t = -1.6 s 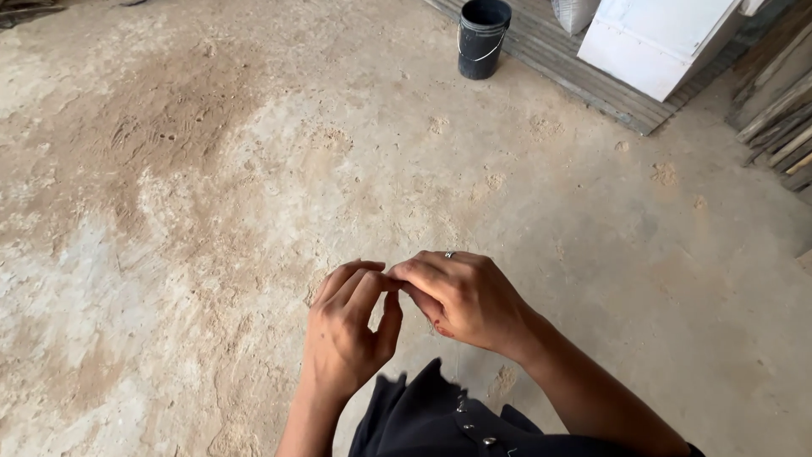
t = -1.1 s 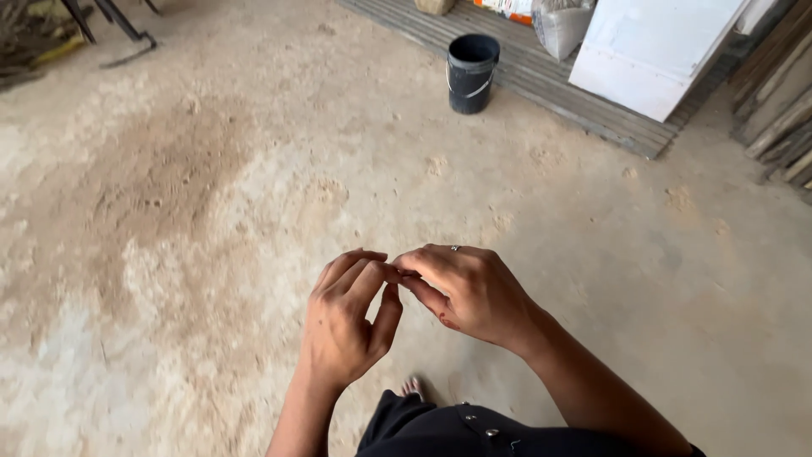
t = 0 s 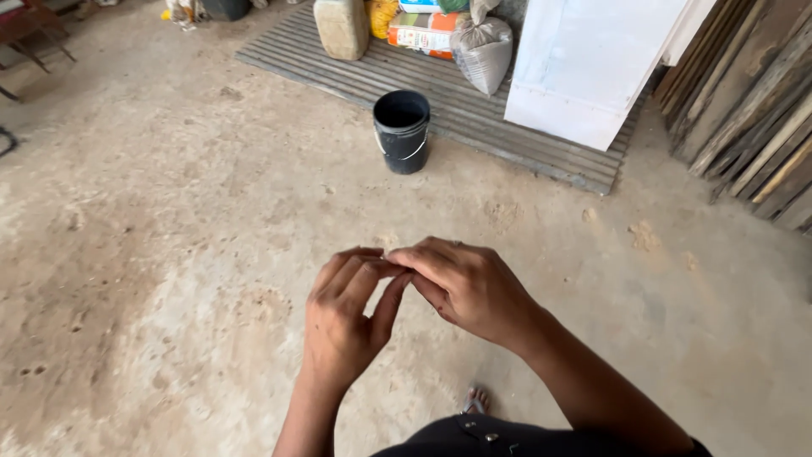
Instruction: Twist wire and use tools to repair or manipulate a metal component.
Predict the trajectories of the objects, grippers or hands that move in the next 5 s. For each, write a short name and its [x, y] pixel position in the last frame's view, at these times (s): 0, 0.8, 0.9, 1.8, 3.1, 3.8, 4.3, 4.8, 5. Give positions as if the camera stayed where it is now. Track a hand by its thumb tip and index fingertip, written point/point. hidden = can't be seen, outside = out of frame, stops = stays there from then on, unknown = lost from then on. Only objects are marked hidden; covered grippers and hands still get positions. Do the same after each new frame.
left hand: [402, 276]/[397, 268] [413, 72]/[402, 65] [408, 48]/[397, 41] outside outside outside outside outside outside
right hand: [408, 282]/[391, 256] [414, 82]/[405, 60] [410, 63]/[402, 38] outside outside outside outside outside outside

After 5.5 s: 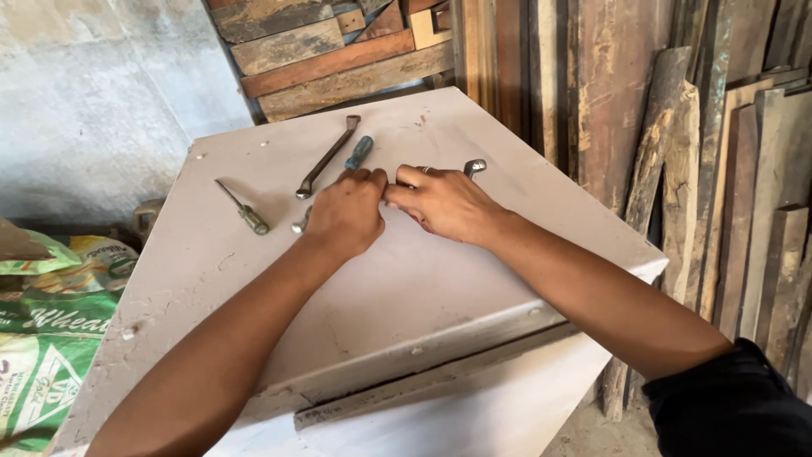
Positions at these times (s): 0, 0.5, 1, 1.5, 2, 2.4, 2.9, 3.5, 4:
silver double-ended ring spanner: [387, 199] [359, 251] [312, 428] outside hidden hidden hidden hidden hidden
left hand: [371, 205]/[377, 193] [334, 257]/[365, 232] [291, 408]/[329, 389] outside unknown
right hand: [411, 208]/[397, 204] [393, 257]/[380, 247] [333, 432]/[327, 407] outside unknown

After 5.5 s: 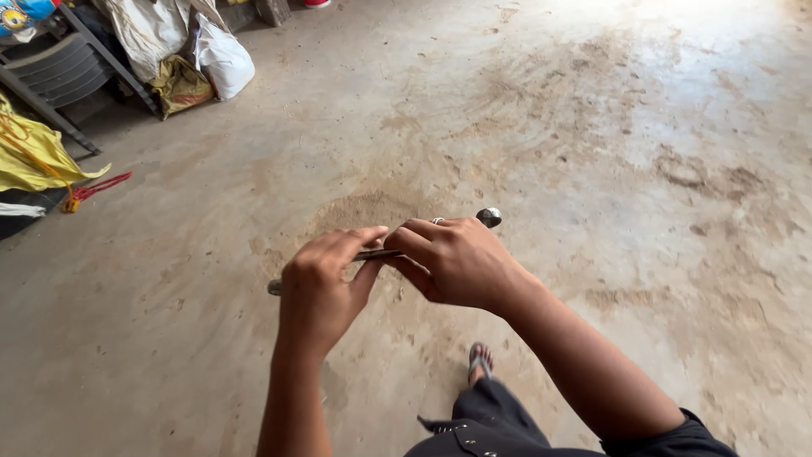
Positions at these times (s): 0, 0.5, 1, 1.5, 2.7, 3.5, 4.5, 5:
silver double-ended ring spanner: [382, 253] [446, 91] [467, 26] outside outside outside outside outside
left hand: [380, 258]/[380, 227] [443, 93]/[433, 81] [466, 28]/[461, 16] outside outside outside outside outside
right hand: [388, 264]/[388, 249] [455, 96]/[460, 86] [476, 34]/[477, 26] outside outside outside outside outside

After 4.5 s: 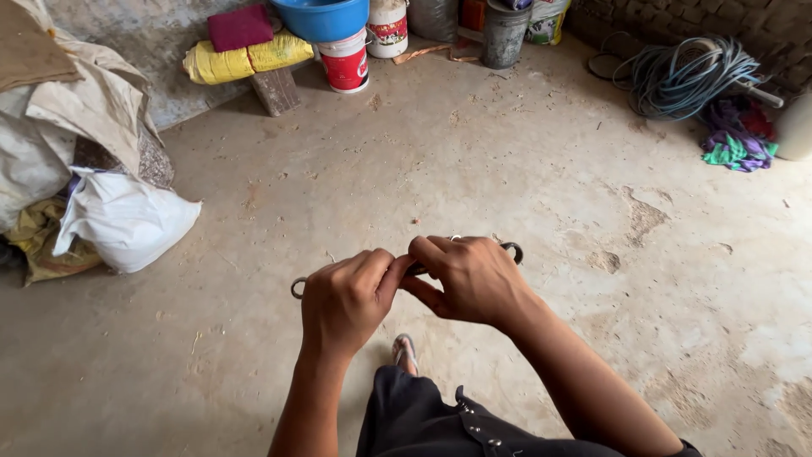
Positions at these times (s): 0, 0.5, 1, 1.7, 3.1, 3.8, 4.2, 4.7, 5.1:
silver double-ended ring spanner: [410, 269] [381, 108] [415, 32] outside outside outside outside outside outside
left hand: [406, 257]/[382, 278] [377, 98]/[359, 112] [411, 23]/[397, 33] outside outside outside outside outside outside
right hand: [404, 279]/[426, 266] [375, 119]/[393, 110] [409, 43]/[423, 34] outside outside outside outside outside outside

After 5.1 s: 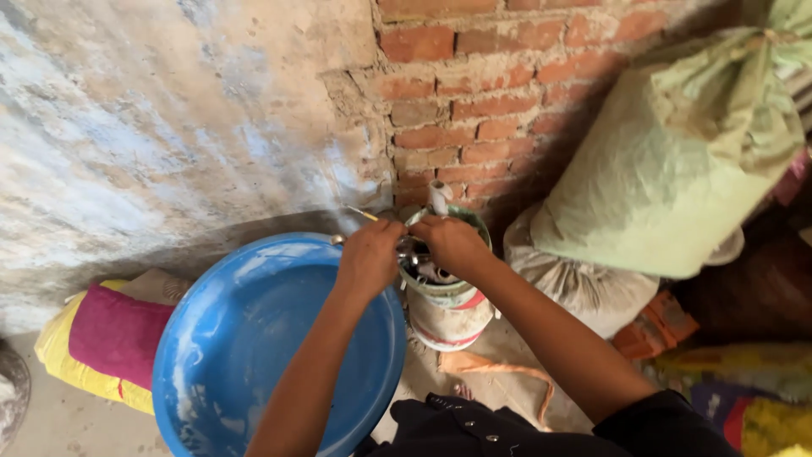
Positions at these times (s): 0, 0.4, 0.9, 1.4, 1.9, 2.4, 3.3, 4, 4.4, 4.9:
left hand: [390, 246]/[402, 234] [392, 246]/[403, 231] [404, 243]/[407, 231] [410, 238]/[413, 229] [405, 219]/[402, 217] [328, 277]/[320, 270] outside unknown
right hand: [430, 251]/[415, 233] [419, 233]/[410, 227] [423, 242]/[412, 236] [424, 239]/[418, 236] [415, 220]/[409, 219] [343, 275]/[332, 265] outside unknown

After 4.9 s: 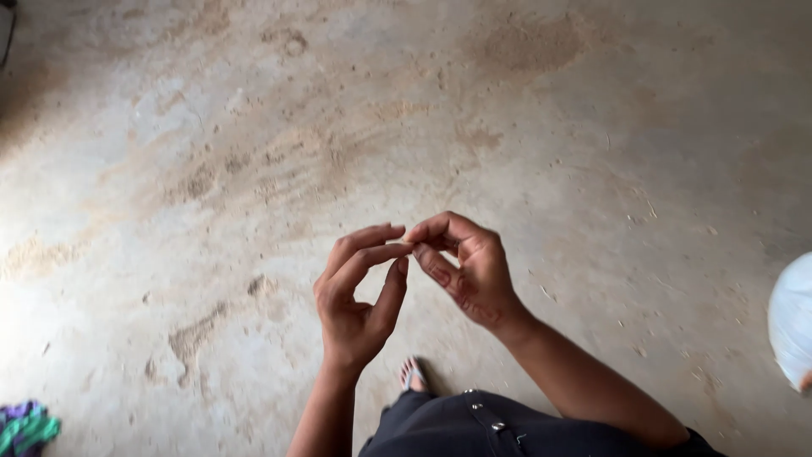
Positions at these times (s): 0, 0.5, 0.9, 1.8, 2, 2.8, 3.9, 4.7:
left hand: [400, 261]/[403, 245] [335, 117]/[341, 102] [372, 49]/[373, 24] outside outside outside outside outside
right hand: [428, 260]/[414, 244] [341, 140]/[353, 119] [374, 71]/[380, 53] outside outside outside outside outside

